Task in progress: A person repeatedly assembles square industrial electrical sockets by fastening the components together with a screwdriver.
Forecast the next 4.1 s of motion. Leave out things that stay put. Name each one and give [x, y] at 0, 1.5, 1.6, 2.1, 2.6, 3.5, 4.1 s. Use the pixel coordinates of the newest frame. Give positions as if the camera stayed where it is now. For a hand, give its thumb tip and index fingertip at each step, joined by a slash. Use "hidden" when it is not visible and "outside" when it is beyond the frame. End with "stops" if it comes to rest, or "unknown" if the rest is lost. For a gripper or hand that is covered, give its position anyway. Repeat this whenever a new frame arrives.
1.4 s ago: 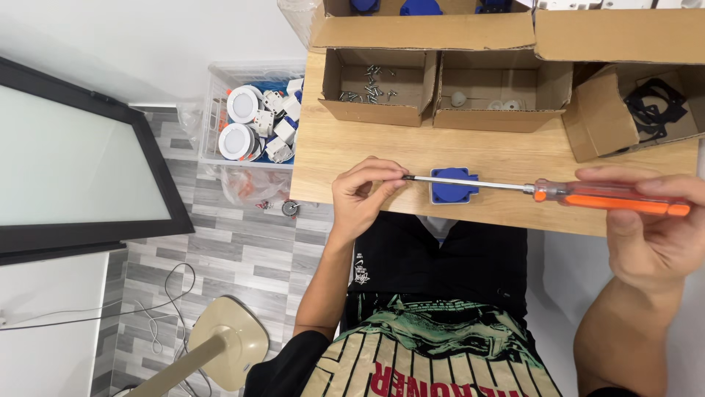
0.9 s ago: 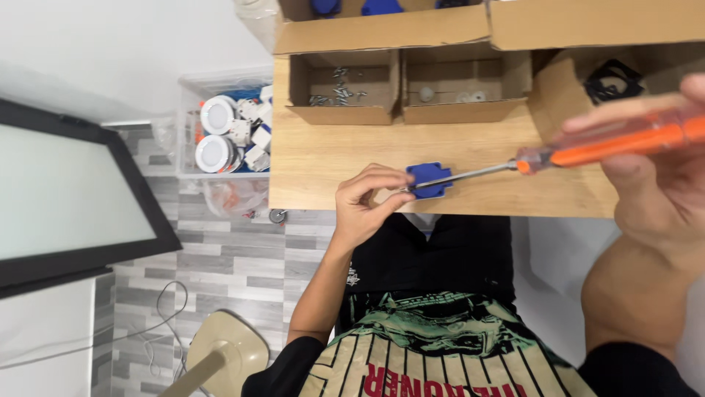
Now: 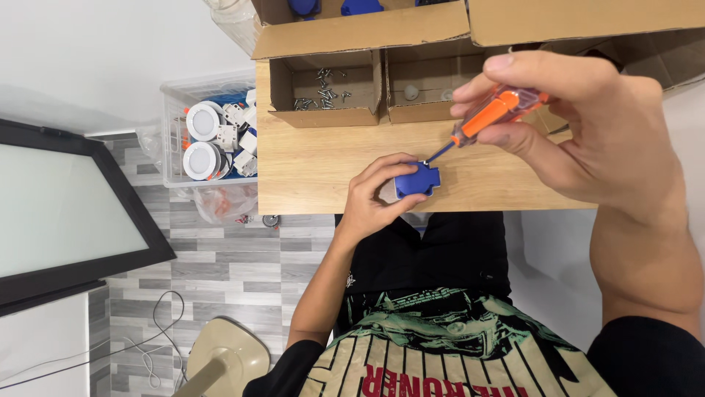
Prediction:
orange-handled screwdriver: [468, 131] [460, 134] [460, 137] [461, 138] [458, 142] stops
right hand: [482, 130]/[491, 65] [428, 149]/[460, 76] [429, 162]/[458, 80] [431, 151]/[455, 87] [466, 156]/[457, 95] [428, 172]/[451, 103] [442, 179]/[460, 94]

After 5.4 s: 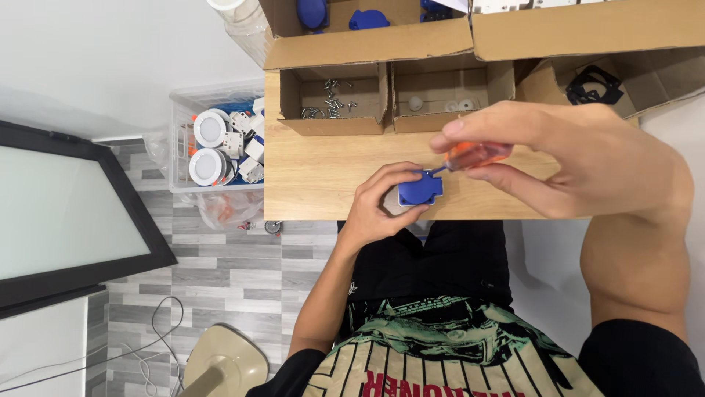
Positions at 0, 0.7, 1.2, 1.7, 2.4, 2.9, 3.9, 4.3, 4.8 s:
orange-handled screwdriver: [459, 159] [460, 158] [457, 152] [454, 158] [456, 164] [473, 169] [454, 119] [448, 103] [385, 80]
right hand: [478, 166]/[453, 139] [490, 163]/[455, 113] [422, 169]/[459, 115] [457, 166]/[461, 117] [468, 179]/[461, 145] [484, 129]/[462, 93] unknown

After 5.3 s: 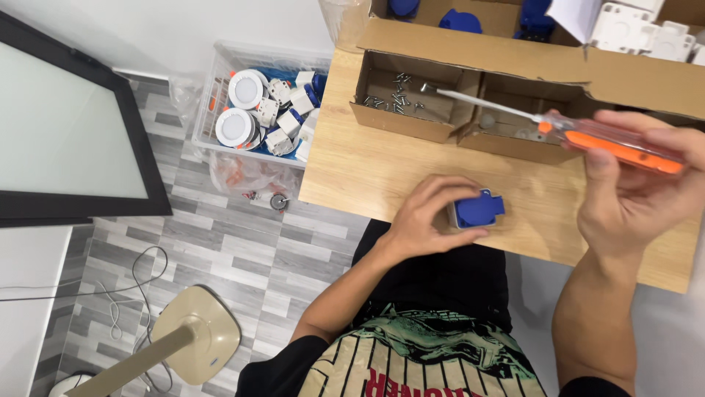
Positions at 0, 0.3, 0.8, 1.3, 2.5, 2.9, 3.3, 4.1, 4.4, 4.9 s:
orange-handled screwdriver: [553, 126] [609, 196] [601, 253] [571, 263] [576, 270] [651, 300] [611, 243] [587, 232] [581, 244] [583, 234]
small silver screw: [424, 87] [440, 136] [442, 205] [420, 220] [438, 241] [506, 266] [513, 230] [522, 226] [515, 226] [521, 227]
left hand: [483, 239]/[476, 193] [431, 209]/[427, 181] [452, 218]/[451, 198] [425, 222]/[429, 215] [437, 245]/[443, 240] [473, 252]/[468, 229] [479, 235]/[472, 207] stops
right hand: [599, 143]/[653, 137] [673, 220]/outside [664, 285]/outside [628, 283]/[656, 271] [636, 289]/[671, 272] outside/[679, 284] [683, 269]/[661, 214] [562, 252]/[678, 197] [627, 260]/[628, 235] [582, 270]/[648, 208]

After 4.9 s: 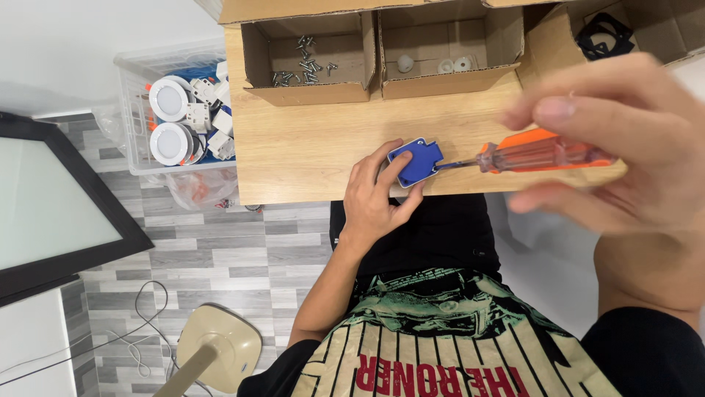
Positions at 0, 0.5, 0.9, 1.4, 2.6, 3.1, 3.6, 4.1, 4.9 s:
orange-handled screwdriver: [498, 158] [492, 159] [485, 165] [485, 174] [479, 171] [477, 168] [477, 171] [478, 185] [473, 175]
right hand: [510, 196]/[550, 109] [491, 189]/[518, 113] [503, 188]/[511, 130] [527, 188]/[516, 131] [525, 177]/[491, 147] [486, 211]/[483, 145] [444, 183]/[491, 151] [512, 189]/[464, 169] [509, 190]/[455, 168]

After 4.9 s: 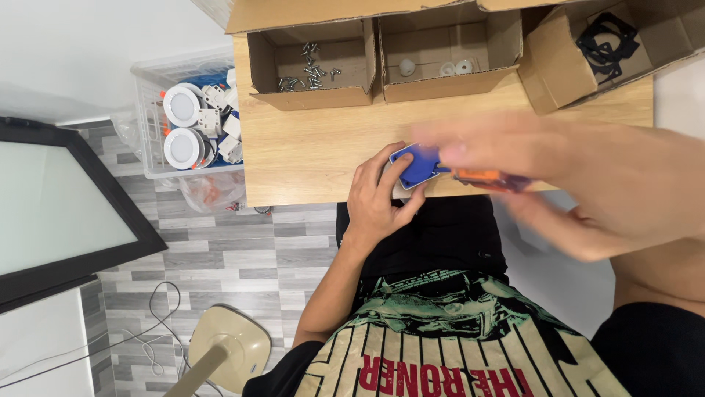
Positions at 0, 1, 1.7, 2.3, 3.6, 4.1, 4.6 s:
orange-handled screwdriver: [467, 175] [461, 176] [474, 202] [456, 160] [379, 57] [403, 56] [523, 94]
small silver screw: hidden [420, 146] [421, 145] [406, 146] [415, 139] [419, 143] [411, 157]
small silver screw: hidden hidden hidden hidden hidden [299, 52] [342, 91]
left hand: [421, 181]/[409, 158] [422, 181]/[408, 157] [422, 182]/[410, 160] [429, 178]/[400, 163] [427, 182]/[407, 154] [432, 186]/[409, 155] [373, 185]/[348, 150]
right hand: [504, 190]/[447, 168] [483, 181]/[442, 160] [499, 184]/[441, 192] [450, 184]/[453, 140] [404, 75]/[417, 52] [435, 74]/[467, 46] [584, 107]/[651, 85]

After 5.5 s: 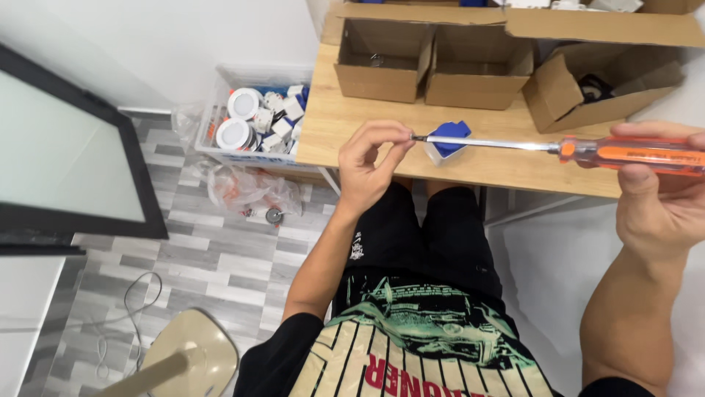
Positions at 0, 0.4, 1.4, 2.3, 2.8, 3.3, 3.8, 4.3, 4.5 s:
orange-handled screwdriver: [573, 150] [590, 149] [573, 100] [552, 79] [543, 69] [547, 76] [539, 75] [539, 82] [533, 89]
blue square industrial socket: [447, 139] [447, 139] [458, 137] stops
small silver screw: [411, 138] [438, 152] [496, 139] [500, 108] [496, 110] [497, 106] [490, 118] [495, 109] [490, 117]
left hand: [412, 143]/[409, 140] [435, 154]/[434, 152] [468, 154]/[475, 117] [462, 152]/[470, 115] stops
right hand: [631, 164]/[685, 137] [658, 153]/[629, 121] [592, 85]/[639, 22] [562, 78]/[597, 15] [522, 68]/[566, 8] [558, 87]/[566, 15] [506, 74]/[568, 9] [530, 90]/[562, 30] [506, 91]/[561, 38]

